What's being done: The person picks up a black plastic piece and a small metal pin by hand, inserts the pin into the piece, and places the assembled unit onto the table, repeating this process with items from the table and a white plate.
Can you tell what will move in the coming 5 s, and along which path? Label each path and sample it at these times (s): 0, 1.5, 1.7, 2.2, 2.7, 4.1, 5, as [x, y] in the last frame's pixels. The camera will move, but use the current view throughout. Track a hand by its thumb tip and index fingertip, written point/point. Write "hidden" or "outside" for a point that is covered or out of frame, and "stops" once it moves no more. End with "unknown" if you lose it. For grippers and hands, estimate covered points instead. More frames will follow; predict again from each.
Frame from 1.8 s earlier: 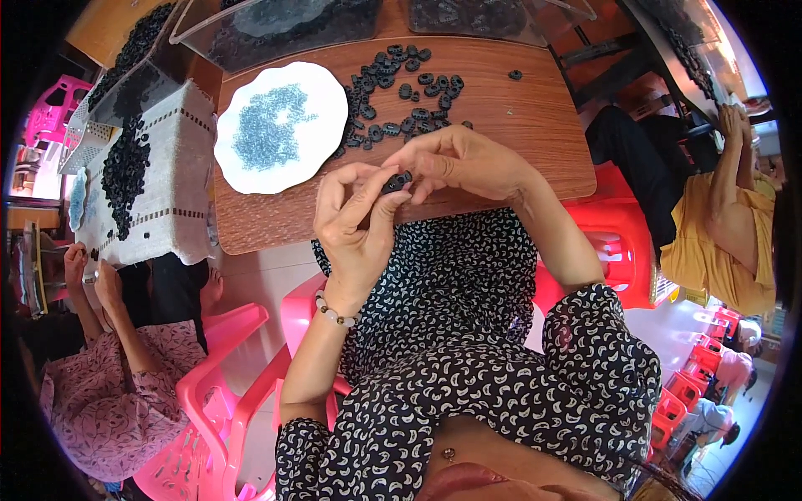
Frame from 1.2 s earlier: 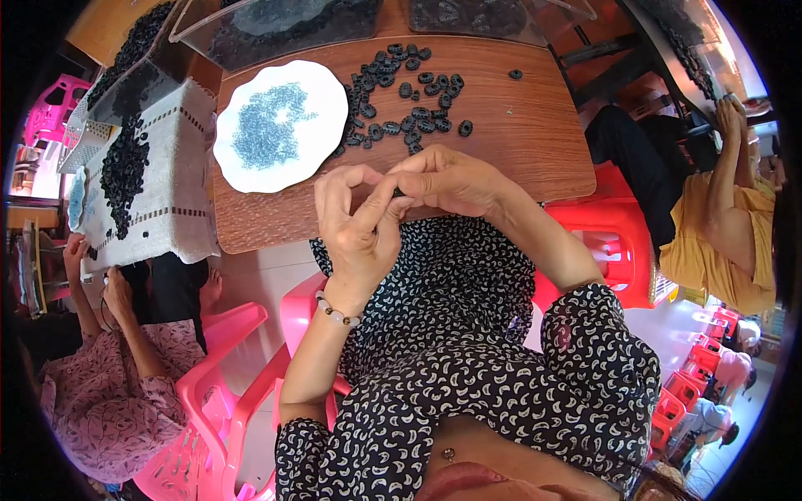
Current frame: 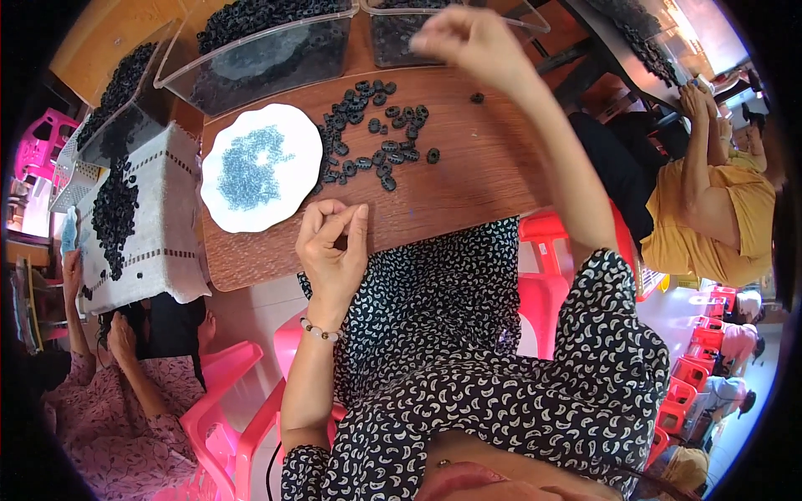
black oval plastic piece: [434, 155] [376, 199] [361, 202] [361, 207] [355, 208] [328, 197] [319, 196]
small metal spring pin: hidden hidden hidden hidden hidden [280, 148] [347, 169]
left hand: [364, 211]/[359, 205] [373, 215]/[364, 189] [366, 213]/[360, 189] [369, 213]/[360, 186] [370, 214]/[354, 194] [342, 197]/[337, 181] [332, 199]/[325, 181]
right hand: [416, 45]/[425, 41] [385, 202]/[379, 194] [372, 206]/[368, 199] [370, 202]/[373, 207] [341, 158]/[345, 156] [281, 146]/[288, 142] [355, 168]/[361, 167]

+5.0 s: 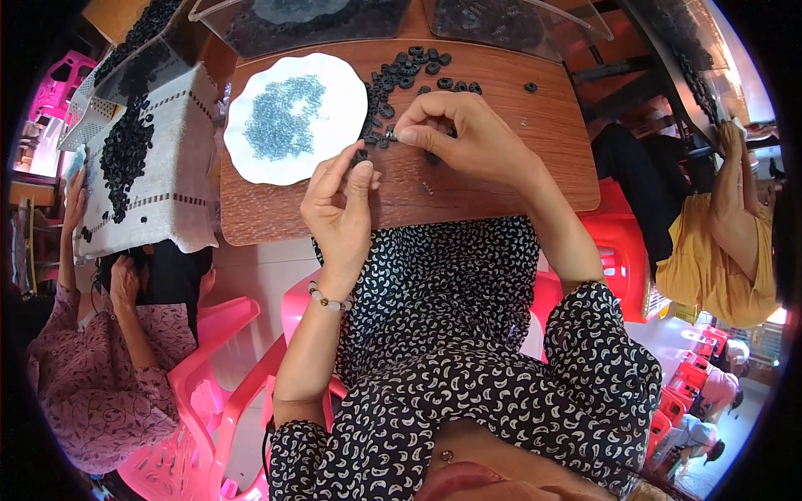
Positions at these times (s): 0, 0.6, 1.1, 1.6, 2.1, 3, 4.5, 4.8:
black oval plastic piece: [360, 158] [380, 168] [380, 169] [381, 166] [388, 167] [386, 173] stops
small metal spring pin: hidden hidden hidden hidden [309, 83] [388, 166] hidden hidden
left hand: [369, 164]/[363, 144] [391, 174]/[381, 156] [391, 176]/[381, 156] [392, 174]/[382, 156] [398, 173]/[388, 153] [394, 180]/[385, 159] [405, 184]/[393, 157] [400, 184]/[390, 159]
right hand: [401, 134]/[405, 135] [364, 108]/[370, 98] [418, 200]/[432, 185] [395, 114]/[402, 113] [311, 79]/[307, 85] [396, 163]/[401, 161] [383, 123]/[386, 116] [404, 117]/[408, 117]

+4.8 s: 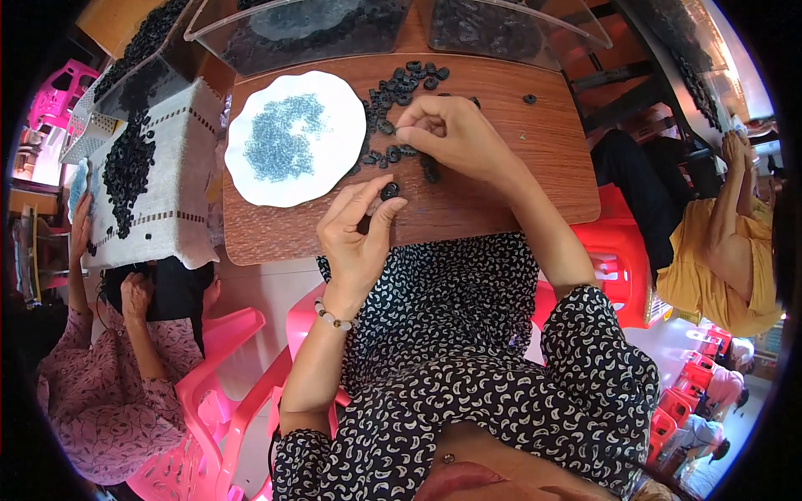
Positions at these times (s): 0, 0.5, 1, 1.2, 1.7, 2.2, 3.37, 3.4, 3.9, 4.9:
small black plastic insert: hidden [399, 169] [391, 182] [391, 185] hidden hidden hidden hidden hidden hidden
right hand: [403, 134]/[407, 133] [406, 169]/[392, 162] [403, 180]/[394, 171] [403, 185]/[397, 178] [409, 191]/[417, 190] [410, 198]/[419, 195] [406, 185]/[410, 186] [406, 185]/[410, 186] [400, 187]/[406, 182] [398, 189]/[401, 189]

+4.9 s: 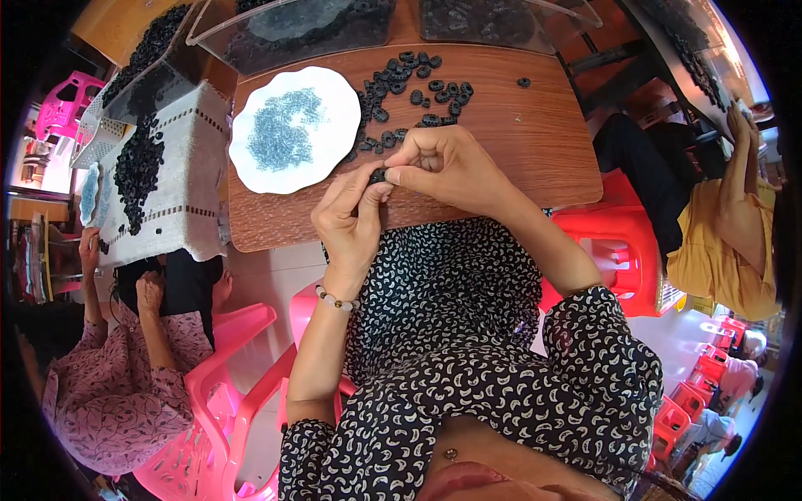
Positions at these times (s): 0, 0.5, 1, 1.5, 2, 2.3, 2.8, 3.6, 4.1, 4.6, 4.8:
black oval plastic piece: [378, 175] [392, 184] [389, 178] [394, 182] [393, 190] [393, 190] [394, 189] [395, 180] [396, 183] [395, 191] [390, 184]
left hand: [382, 181]/[378, 160] [390, 192]/[391, 173] [397, 185]/[389, 166] [401, 191]/[391, 167] [399, 193]/[393, 174] [399, 192]/[391, 173] [389, 194]/[391, 168] [405, 193]/[386, 169] [406, 195]/[390, 173] [396, 193]/[392, 173] [393, 192]/[383, 169]
right hand: [393, 173]/[396, 174] [401, 180]/[415, 181] [404, 173]/[398, 164] [397, 162]/[386, 190] [396, 177]/[386, 207] [396, 175]/[386, 204] [396, 175]/[373, 194] [398, 147]/[409, 172] [393, 160]/[401, 198] [393, 176]/[395, 204] [381, 166]/[393, 202]

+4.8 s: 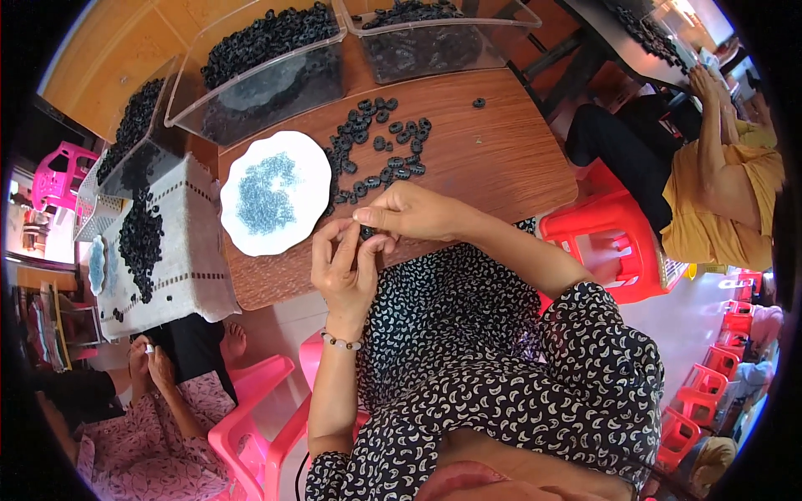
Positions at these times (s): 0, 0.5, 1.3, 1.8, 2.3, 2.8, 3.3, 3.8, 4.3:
black oval plastic piece: [367, 230] [356, 215] hidden hidden hidden hidden hidden hidden hidden
black oval plastic piece: hidden hidden hidden hidden [370, 197] [363, 220] [340, 220] stops
left hand: [372, 236]/[359, 218] [365, 229]/[355, 208] [360, 229]/[360, 216] [364, 230]/[364, 215] [360, 227]/[355, 211] [372, 230]/[359, 204] [348, 224]/[341, 208] stops
right hand: [354, 216]/[373, 246] [363, 214]/[372, 206] [389, 146]/[386, 138] [374, 191]/[375, 171] [380, 199]/[367, 191] [367, 216]/[350, 199] [350, 173]/[344, 169] [305, 183]/[302, 178] [286, 172]/[288, 169]

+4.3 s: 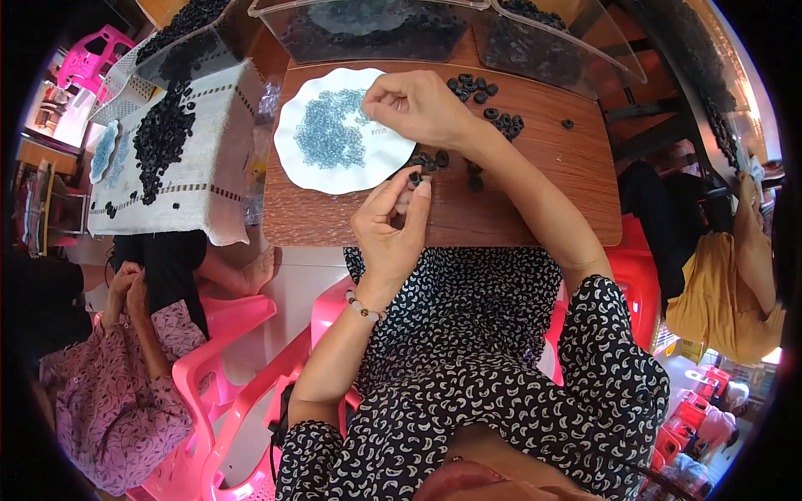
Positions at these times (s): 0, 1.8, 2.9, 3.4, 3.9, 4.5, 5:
black oval plastic piece: [415, 179] [428, 188] [434, 191] stops
left hand: [425, 187]/[417, 169] [437, 197]/[428, 172] [436, 199]/[435, 176] [432, 203]/[436, 182] stops
right hand: [369, 112]/[369, 109] [428, 163]/[430, 150] [450, 183]/[444, 185] [451, 195]/[457, 193] [449, 196]/[461, 198] [455, 196]/[455, 197] [452, 193]/[451, 193]

